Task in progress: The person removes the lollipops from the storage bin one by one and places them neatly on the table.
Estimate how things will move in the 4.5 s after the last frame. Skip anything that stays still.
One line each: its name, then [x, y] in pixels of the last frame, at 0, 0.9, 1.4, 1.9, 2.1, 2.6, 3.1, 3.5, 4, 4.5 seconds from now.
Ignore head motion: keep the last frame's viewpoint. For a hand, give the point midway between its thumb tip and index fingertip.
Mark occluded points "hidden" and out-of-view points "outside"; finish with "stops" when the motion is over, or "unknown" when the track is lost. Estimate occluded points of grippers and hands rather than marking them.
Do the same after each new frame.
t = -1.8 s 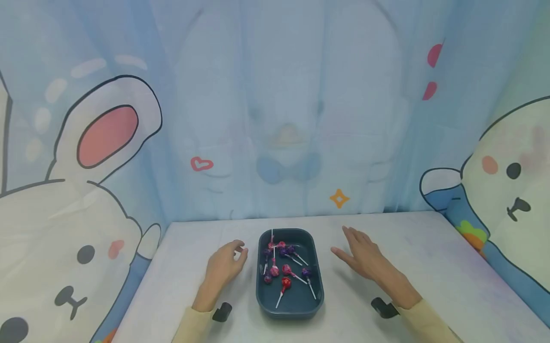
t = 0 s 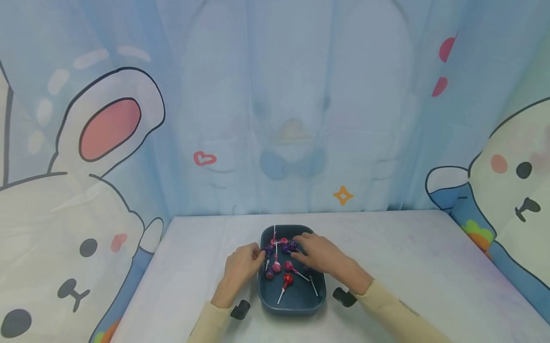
dark pink lollipop: [290, 268] [290, 268] hidden hidden hidden [286, 264] [289, 256] [297, 244] [311, 234] [329, 241]
right hand: [307, 246] [303, 260] [303, 263] [303, 265] [303, 265] [300, 261] [302, 253] [309, 244] [324, 237] [341, 244]

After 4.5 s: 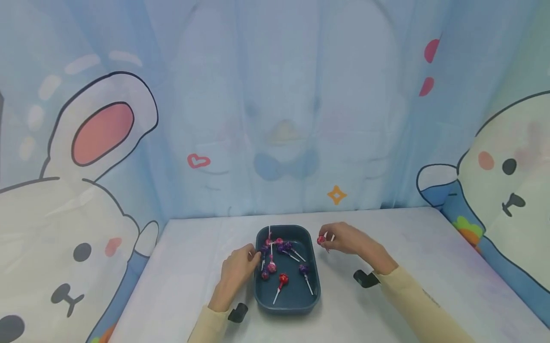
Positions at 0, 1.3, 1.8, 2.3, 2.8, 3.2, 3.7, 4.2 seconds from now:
dark pink lollipop: [322, 240] [332, 254] stops
right hand: [334, 242] [343, 249] [337, 242] [328, 237] [315, 237] [306, 239] [298, 247] [293, 260]

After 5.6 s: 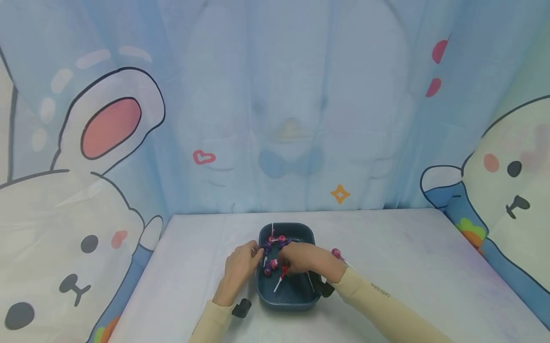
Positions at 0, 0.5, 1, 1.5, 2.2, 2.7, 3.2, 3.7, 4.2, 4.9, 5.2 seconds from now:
red lollipop: [283, 273] [287, 271] [292, 262] [295, 254] [316, 237] [331, 237] [334, 240] stops
right hand: [299, 268] [302, 266] [307, 259] [311, 250] [331, 237] [344, 237] [347, 240] [348, 241] [347, 235] [333, 231] [326, 230]

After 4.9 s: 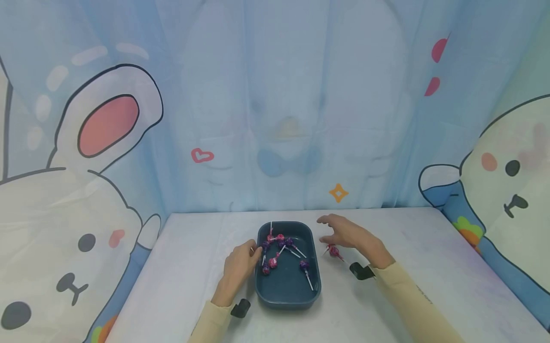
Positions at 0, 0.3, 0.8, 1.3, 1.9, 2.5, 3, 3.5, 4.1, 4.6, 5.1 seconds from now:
light pink lollipop: [273, 261] [273, 261] [273, 261] [273, 261] [273, 261] hidden hidden [272, 254] [279, 254] [287, 249] [297, 238]
right hand: [332, 230] [325, 229] [308, 230] [294, 239] [286, 254] [285, 259] [286, 260] [288, 254] [293, 254] [299, 249] [308, 239]

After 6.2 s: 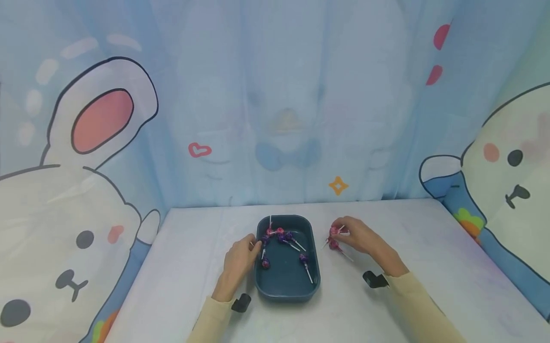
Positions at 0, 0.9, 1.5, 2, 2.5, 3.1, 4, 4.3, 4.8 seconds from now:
light pink lollipop: [334, 232] [346, 239] hidden hidden hidden hidden [350, 244] stops
right hand: [346, 231] [357, 239] [352, 231] [337, 224] [322, 222] [302, 227] [284, 251] [282, 258] [281, 259]

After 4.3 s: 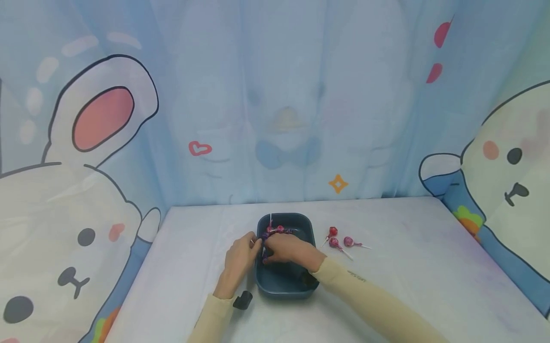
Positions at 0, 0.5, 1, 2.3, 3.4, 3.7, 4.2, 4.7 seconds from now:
purple lollipop: [267, 258] [268, 253] [269, 249] [296, 230] [337, 226] [345, 227] stops
right hand: [282, 255] [281, 257] [285, 252] [313, 234] [349, 228] [356, 230] stops

